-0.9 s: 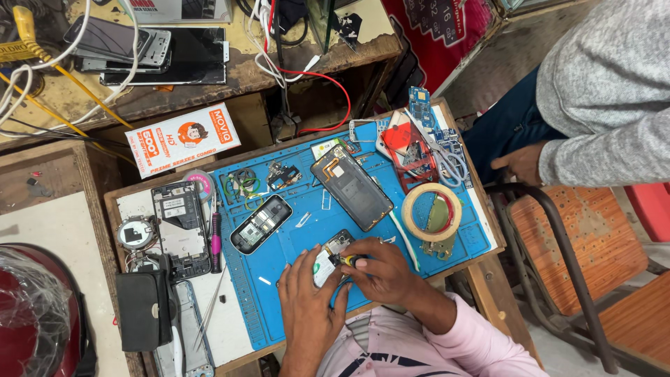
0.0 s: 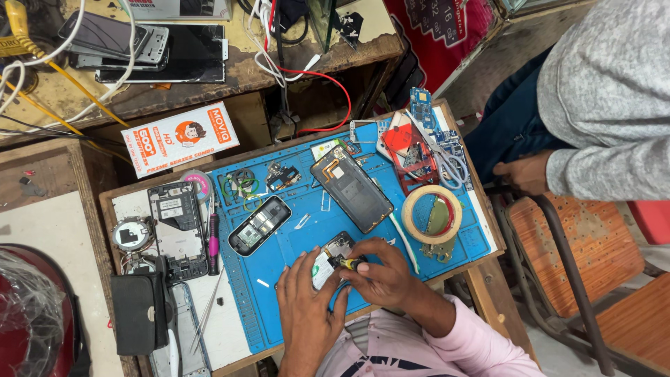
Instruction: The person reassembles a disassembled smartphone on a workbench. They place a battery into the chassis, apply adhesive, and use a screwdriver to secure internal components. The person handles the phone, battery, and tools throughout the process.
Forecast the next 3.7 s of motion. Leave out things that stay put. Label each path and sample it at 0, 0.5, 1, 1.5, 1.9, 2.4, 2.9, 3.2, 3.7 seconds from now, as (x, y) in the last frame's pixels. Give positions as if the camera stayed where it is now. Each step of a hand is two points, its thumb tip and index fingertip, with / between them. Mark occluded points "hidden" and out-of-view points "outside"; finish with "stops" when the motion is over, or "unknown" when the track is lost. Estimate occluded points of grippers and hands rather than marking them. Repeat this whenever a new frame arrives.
yellow and black screwdriver: (349, 263) (348, 263) (348, 263) (349, 264) (350, 264) (354, 264) (363, 258) stops
right hand: (340, 274)/(359, 265) (342, 274)/(359, 264) (342, 273)/(359, 264) (347, 273)/(361, 264) (348, 270)/(365, 265) (353, 270)/(368, 263) (366, 260)/(386, 255) (360, 261)/(380, 255) (361, 269)/(385, 259)

